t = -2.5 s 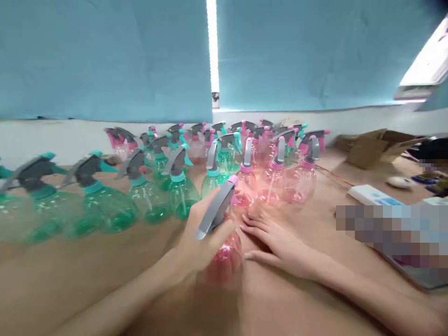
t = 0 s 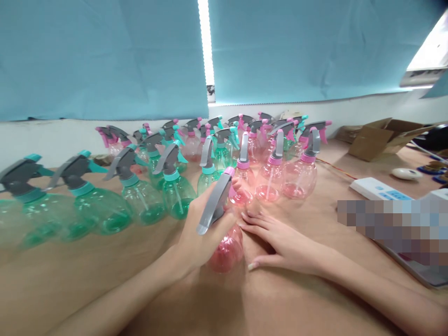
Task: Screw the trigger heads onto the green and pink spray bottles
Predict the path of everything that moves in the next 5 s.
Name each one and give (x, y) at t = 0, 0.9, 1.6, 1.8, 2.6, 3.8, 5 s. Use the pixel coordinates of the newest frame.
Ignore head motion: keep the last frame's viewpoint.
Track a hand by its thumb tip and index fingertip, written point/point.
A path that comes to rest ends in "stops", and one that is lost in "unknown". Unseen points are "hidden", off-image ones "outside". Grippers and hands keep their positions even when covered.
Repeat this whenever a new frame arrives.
pink spray bottle with gray trigger head: (223, 231) (220, 235) (222, 234) (220, 234) (220, 234) (214, 243) (325, 268)
left hand: (229, 210)/(232, 204) (226, 212)/(222, 212) (225, 213)/(230, 209) (226, 212)/(228, 209) (226, 213)/(226, 212) (232, 208)/(228, 213) (306, 211)/(286, 191)

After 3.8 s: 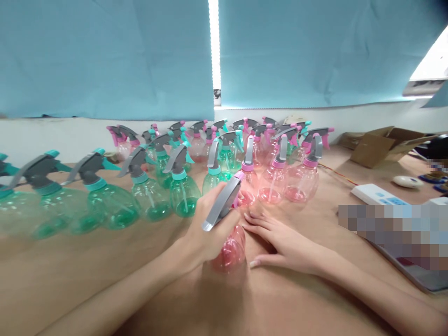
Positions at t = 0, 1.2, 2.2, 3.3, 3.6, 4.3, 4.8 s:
pink spray bottle with gray trigger head: (227, 233) (263, 225) (315, 174) (331, 177) stops
green spray bottle with gray trigger head: (14, 209) (14, 209) (14, 209) (14, 209) (14, 209) (14, 209) (28, 220)
left hand: (237, 207)/(234, 211) (308, 212)/(289, 192) (329, 232)/(322, 218) (233, 250)/(239, 247) (151, 264)/(160, 261) (19, 233)/outside (23, 221)/(14, 215)

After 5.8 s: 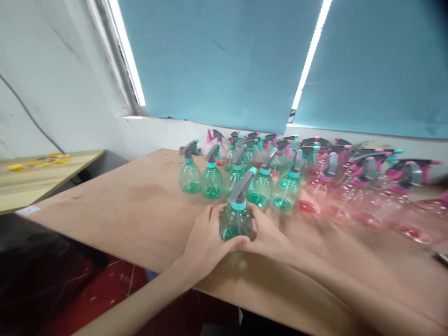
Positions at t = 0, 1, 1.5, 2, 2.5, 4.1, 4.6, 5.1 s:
green spray bottle with gray trigger head: (237, 217) (307, 214) (312, 209) (308, 209) stops
left hand: (244, 235)/(228, 209) (315, 200)/(318, 194) (316, 196)/(316, 193) (313, 198)/(315, 196) (314, 196)/(315, 192) (313, 196)/(311, 192) unknown
right hand: (233, 247)/(238, 200) (321, 233)/(311, 208) (311, 240)/(300, 219) (313, 240)/(301, 219) (314, 241)/(302, 220) (316, 243)/(304, 221) stops

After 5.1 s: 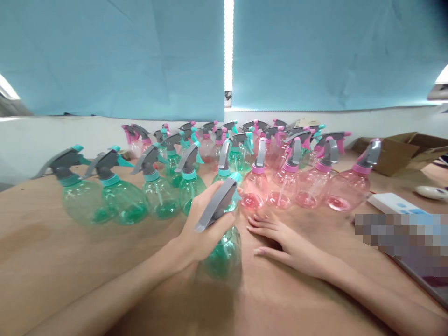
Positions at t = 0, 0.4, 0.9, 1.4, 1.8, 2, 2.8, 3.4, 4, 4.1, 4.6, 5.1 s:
left hand: (231, 212)/(232, 209) (237, 212)/(244, 193) (233, 213)/(240, 197) (232, 211)/(243, 192) (231, 212)/(241, 194) (231, 213)/(239, 197) (229, 213)/(234, 211) (230, 207)/(238, 190) stops

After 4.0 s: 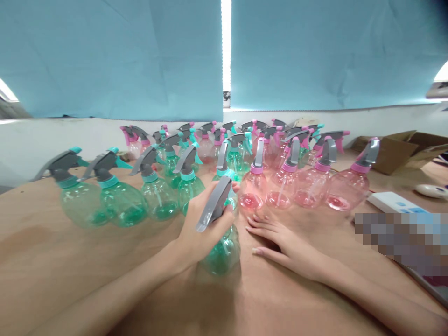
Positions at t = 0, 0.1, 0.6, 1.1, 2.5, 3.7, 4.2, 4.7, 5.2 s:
left hand: (230, 206)/(238, 191) (230, 206)/(238, 191) (236, 208)/(240, 191) (235, 209)/(239, 191) (232, 214)/(239, 195) (234, 214)/(239, 191) (233, 214)/(237, 194) (231, 214)/(237, 204) (231, 216)/(229, 208)

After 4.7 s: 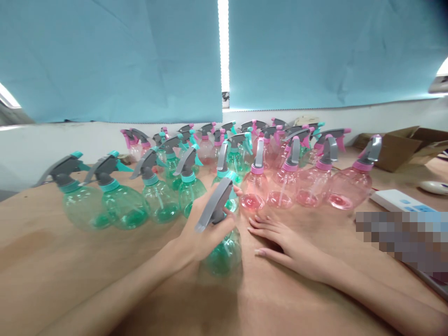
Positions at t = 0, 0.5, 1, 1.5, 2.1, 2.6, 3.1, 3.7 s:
left hand: (232, 215)/(238, 206) (232, 217)/(231, 209) (236, 216)/(242, 192) (235, 215)/(238, 194) (235, 215)/(238, 196) (234, 215)/(239, 194) (232, 216)/(233, 208) (238, 213)/(240, 190)

